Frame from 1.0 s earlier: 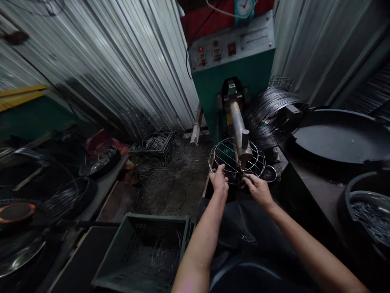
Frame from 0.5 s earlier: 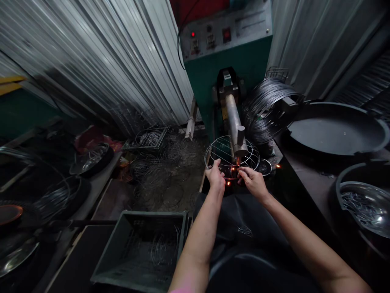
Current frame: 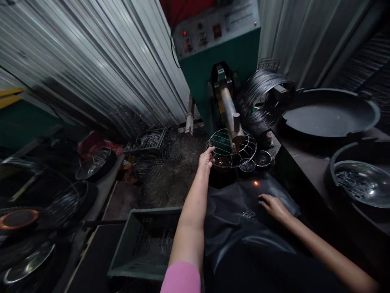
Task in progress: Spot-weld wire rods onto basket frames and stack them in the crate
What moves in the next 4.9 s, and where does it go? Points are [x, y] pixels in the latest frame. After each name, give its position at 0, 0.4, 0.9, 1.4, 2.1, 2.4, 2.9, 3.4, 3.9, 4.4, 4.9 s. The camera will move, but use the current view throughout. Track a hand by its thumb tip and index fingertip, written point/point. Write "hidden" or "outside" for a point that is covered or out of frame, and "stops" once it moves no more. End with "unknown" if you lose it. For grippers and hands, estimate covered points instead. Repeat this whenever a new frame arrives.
small bunch of short wire rods: [249, 215] [249, 215] [249, 215] [255, 204] [261, 201] [268, 202] [270, 208] [272, 206] [271, 203] [277, 201] [245, 163]
left hand: [215, 145]/[210, 150] [212, 151]/[208, 157] [206, 175]/[209, 178] [228, 181]/[228, 180] [252, 188]/[254, 185] [259, 198]/[259, 193] [267, 204]/[268, 201] [262, 207]/[262, 198] [203, 152]/[204, 155] [211, 148]/[207, 151] [215, 151]/[209, 156]
right hand: [259, 200]/[256, 199] [260, 202]/[256, 200] [251, 211]/[250, 213] [257, 210]/[258, 209] [264, 206]/[262, 207] [269, 208]/[268, 209] [270, 212]/[272, 215] [272, 210]/[272, 213] [274, 205]/[269, 204] [277, 204]/[277, 204] [247, 164]/[244, 163]

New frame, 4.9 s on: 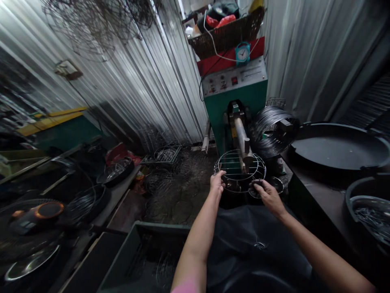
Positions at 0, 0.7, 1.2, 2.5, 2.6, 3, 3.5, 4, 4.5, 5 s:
small bunch of short wire rods: [253, 184] [250, 183] [251, 180] [278, 209] [275, 204] [251, 184] [249, 182] [249, 178] [282, 211] [284, 215]
right hand: [255, 185]/[252, 185] [248, 183]/[248, 184] [249, 182]/[248, 183] [276, 208]/[278, 210] [273, 201]/[274, 204] [250, 185]/[248, 185] [248, 182]/[247, 182] [250, 177]/[248, 179] [282, 214]/[277, 212] [282, 215]/[283, 214]

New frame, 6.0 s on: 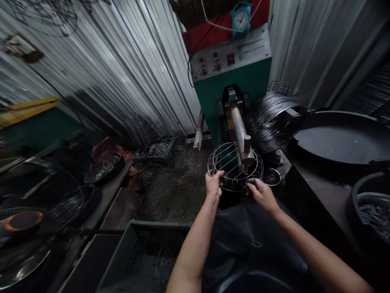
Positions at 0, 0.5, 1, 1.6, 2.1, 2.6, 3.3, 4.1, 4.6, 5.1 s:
small bunch of short wire rods: [248, 182] [249, 179] [262, 182] [248, 183] [247, 182] [248, 183] [248, 178] hidden hidden hidden
left hand: [224, 169]/[215, 170] [224, 168]/[217, 170] [224, 169]/[218, 172] [226, 169]/[218, 171] [226, 170]/[216, 171] [228, 170]/[219, 171] [228, 167]/[219, 170] [226, 169]/[220, 174] [226, 163]/[217, 159] [241, 166]/[236, 159]
right hand: [247, 183]/[246, 183] [248, 179]/[247, 181] [262, 183]/[258, 182] [250, 185]/[245, 184] [247, 186]/[242, 185] [248, 186]/[244, 184] [248, 181]/[244, 180] [251, 181]/[247, 181] [273, 205]/[271, 196] [276, 209]/[273, 205]

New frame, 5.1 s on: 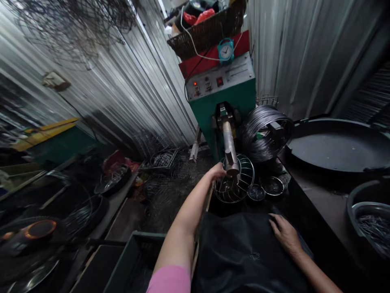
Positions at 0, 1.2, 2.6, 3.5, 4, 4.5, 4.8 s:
round wire basket frame: [234, 178] [237, 197] stops
left hand: [234, 176]/[230, 170] [238, 202]/[228, 188] [242, 203]/[233, 188] [239, 200]/[233, 190] [240, 198]/[236, 192] [238, 198]/[235, 191] [237, 198]/[237, 195]
right hand: [271, 221]/[269, 217] [254, 194]/[253, 194] [247, 196]/[248, 199] [242, 195]/[242, 195] [245, 196]/[245, 199] [247, 202]/[246, 199] [247, 202]/[245, 201]

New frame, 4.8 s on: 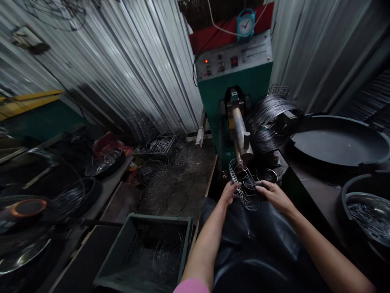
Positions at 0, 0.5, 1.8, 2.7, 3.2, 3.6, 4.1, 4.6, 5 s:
right hand: [254, 187]/[251, 187] [253, 184]/[249, 184] [251, 178]/[249, 179] [253, 187]/[253, 189] [251, 181]/[251, 184] [250, 178]/[250, 181] [253, 186]/[252, 187] [257, 189]/[255, 191] [251, 176]/[250, 179]

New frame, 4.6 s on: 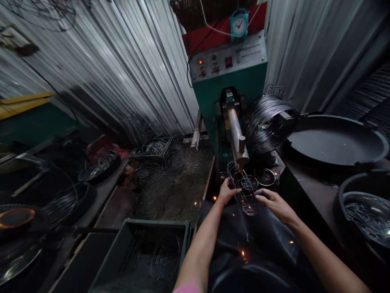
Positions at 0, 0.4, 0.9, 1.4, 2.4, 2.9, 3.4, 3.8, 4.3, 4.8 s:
left hand: [242, 190]/[235, 180] [239, 184]/[234, 179] [239, 183]/[236, 179] [236, 184]/[236, 184] [232, 178]/[236, 186] [237, 194]/[237, 184] [240, 192]/[236, 178] [241, 191]/[236, 178] [243, 194]/[236, 180] [242, 188]/[234, 175]
right hand: [254, 193]/[252, 194] [247, 179]/[246, 181] [247, 182]/[245, 181] [247, 188]/[246, 189] [249, 186]/[248, 187] [254, 198]/[253, 200] [250, 184]/[249, 186] [251, 184]/[251, 187] [254, 196]/[252, 196] [246, 180]/[244, 180]

